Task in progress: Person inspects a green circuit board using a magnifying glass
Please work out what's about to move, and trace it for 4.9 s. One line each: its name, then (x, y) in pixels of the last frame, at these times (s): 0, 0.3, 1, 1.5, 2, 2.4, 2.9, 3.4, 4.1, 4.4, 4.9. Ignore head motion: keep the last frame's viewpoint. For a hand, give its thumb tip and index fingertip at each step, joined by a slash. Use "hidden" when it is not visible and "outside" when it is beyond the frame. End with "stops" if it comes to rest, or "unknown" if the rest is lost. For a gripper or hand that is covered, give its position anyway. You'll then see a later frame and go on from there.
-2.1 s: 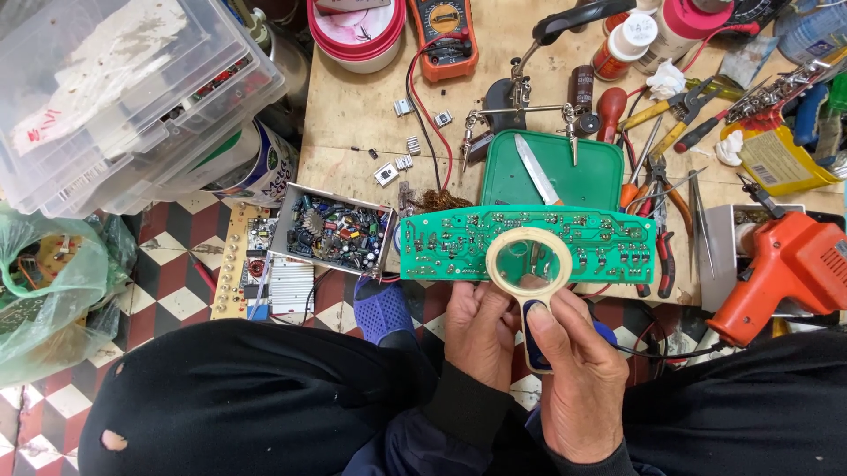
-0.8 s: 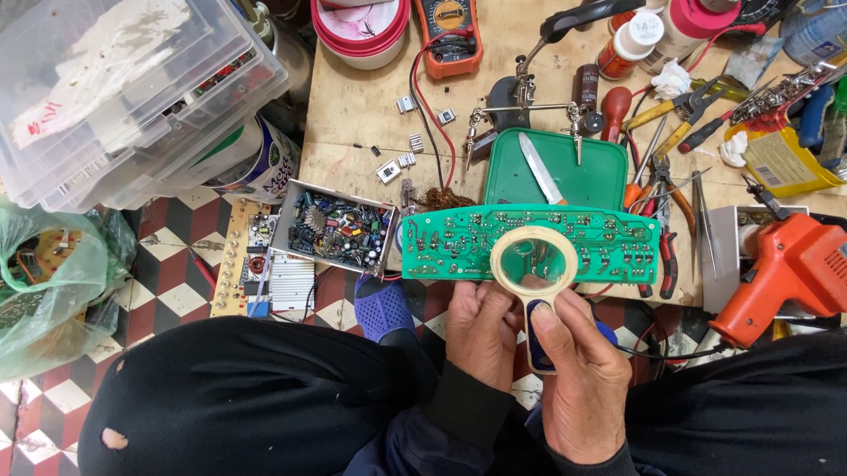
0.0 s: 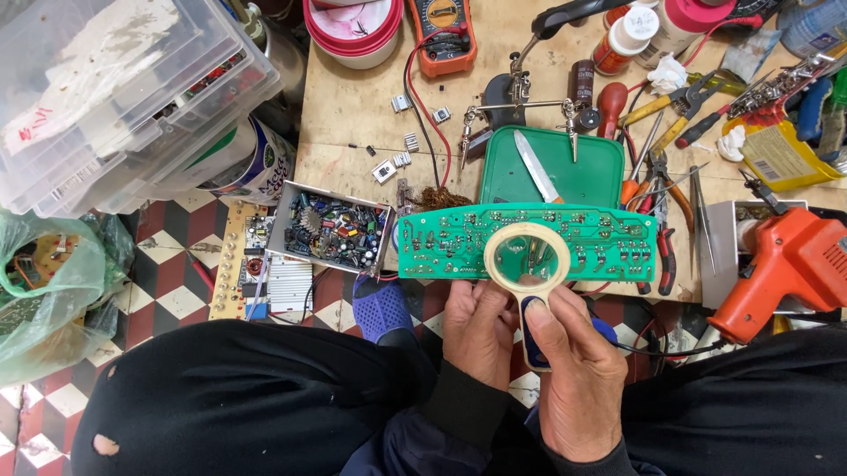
green circuit board: (527, 243) (527, 243) (528, 244) (421, 255) (419, 266) (424, 265) (432, 266) (432, 266) (438, 272) stops
cream-framed magnifying glass: (529, 275) (530, 275) (530, 276) (722, 198) (620, 180) (609, 182) stops
left hand: (503, 284)/(497, 251) (502, 285)/(494, 252) (503, 284)/(497, 251) (416, 290)/(403, 268) (401, 293)/(390, 279) (404, 297)/(396, 276) (406, 296)/(399, 269) (406, 295)/(401, 266) (413, 296)/(410, 274) stops
right hand: (535, 320)/(534, 288) (535, 321)/(532, 289) (534, 320)/(534, 288) (724, 237)/(709, 215) (632, 202)/(638, 196) (515, 216)/(522, 190) (511, 210)/(509, 199) (517, 206)/(522, 203) (529, 215)/(523, 209) (534, 211)/(524, 205) (605, 214)/(646, 212)

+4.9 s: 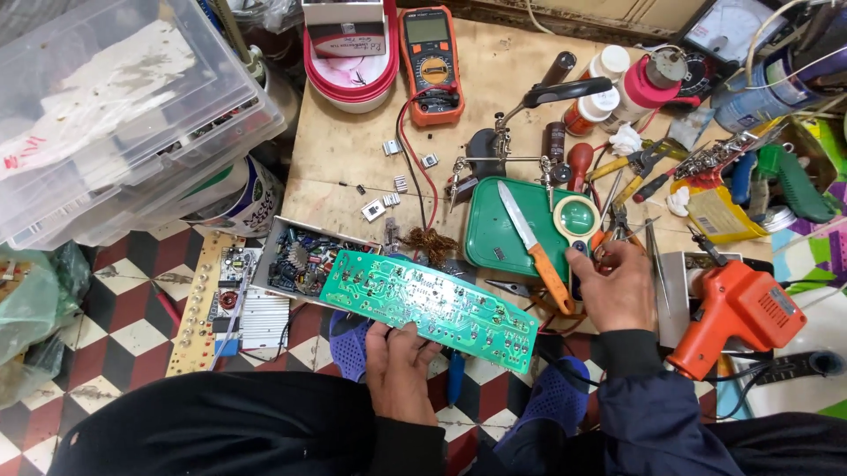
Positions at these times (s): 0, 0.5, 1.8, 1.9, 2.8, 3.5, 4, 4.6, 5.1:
green circuit board: (429, 307) (449, 306) (470, 301) stops
cream-framed magnifying glass: (577, 229) (634, 221) (491, 344) (492, 345) (486, 342) stops
left hand: (407, 331)/(400, 308) (420, 330)/(415, 303) (443, 340)/(429, 296) (445, 338)/(428, 295) (451, 343)/(440, 305) stops
right hand: (573, 254)/(607, 254) (637, 254)/(633, 254) (512, 383)/(503, 362) (512, 384)/(503, 362) (508, 380)/(500, 354) stops

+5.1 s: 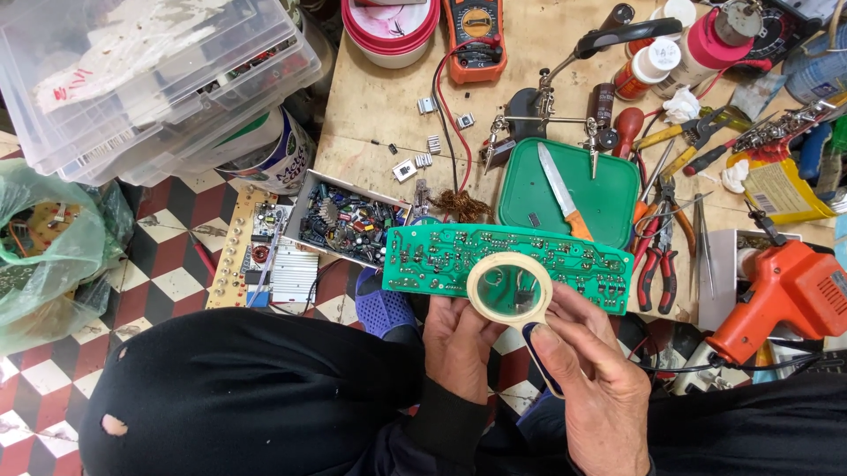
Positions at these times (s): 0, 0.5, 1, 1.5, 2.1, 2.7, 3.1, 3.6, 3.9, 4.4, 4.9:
green circuit board: (507, 266) (511, 265) (512, 265) (510, 269) (432, 268) (434, 274) (428, 274) (461, 251) (521, 190) (521, 187) (529, 181)
cream-framed magnifying glass: (516, 303) (516, 306) (518, 307) (528, 308) (638, 188) (646, 185) stops
small black IC chip: (535, 219) (535, 219) (535, 219) (535, 219) (535, 219) (535, 219) (547, 213) (620, 204) (690, 194) (676, 195) (620, 239)
left hand: (484, 302)/(474, 265) (478, 298)/(470, 261) (474, 297)/(469, 262) (481, 302)/(471, 265) (416, 292)/(411, 277) (413, 299)/(406, 283) (409, 298)/(402, 283) (443, 275)/(433, 256) (498, 202)/(487, 194) (510, 197)/(475, 193) (566, 249)/(571, 226)
right hand: (538, 342)/(532, 316) (535, 346)/(530, 321) (539, 348)/(532, 322) (552, 348)/(544, 320) (649, 209)/(645, 207) (547, 225)/(553, 206) (547, 222)/(551, 214) (598, 202)/(611, 180) (713, 210)/(693, 187) (693, 212)/(675, 190) (632, 254)/(623, 236)

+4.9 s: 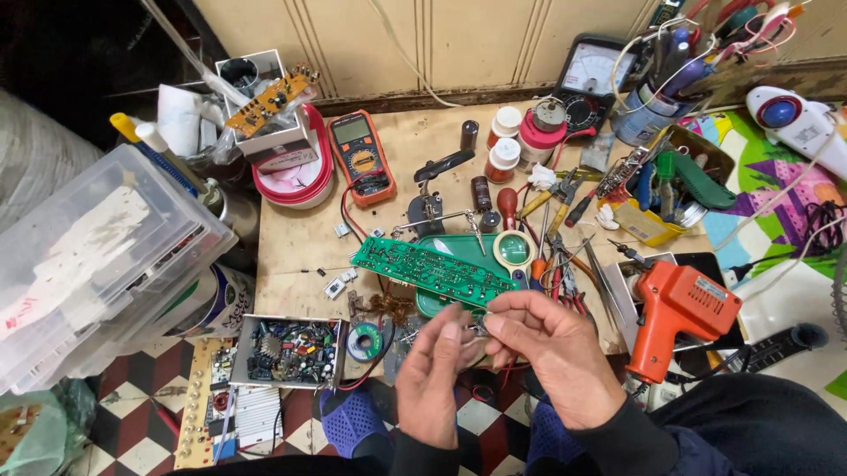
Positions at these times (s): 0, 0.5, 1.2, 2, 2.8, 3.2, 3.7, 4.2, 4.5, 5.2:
cream-framed magnifying glass: (516, 258) (516, 258) (514, 260) (536, 240) (464, 370) (457, 374) stops
small black IC chip: (482, 316) (469, 338) (456, 342) (458, 339) (453, 342) (449, 347) (446, 346) (449, 343) (450, 346) (455, 347)
left hand: (452, 335)/(457, 310) (454, 342)/(475, 323) (445, 348)/(449, 328) (467, 361)/(454, 328) (466, 371)/(447, 335) (464, 371)/(446, 334) (459, 369)/(445, 335) (464, 373)/(448, 337) stops
right hand: (496, 326)/(487, 311) (485, 337)/(479, 329) (527, 271)/(543, 285) (543, 258)/(550, 261) (483, 401)/(473, 384) (475, 406)/(467, 388) (471, 409)/(465, 389) (473, 409)/(467, 387) stops

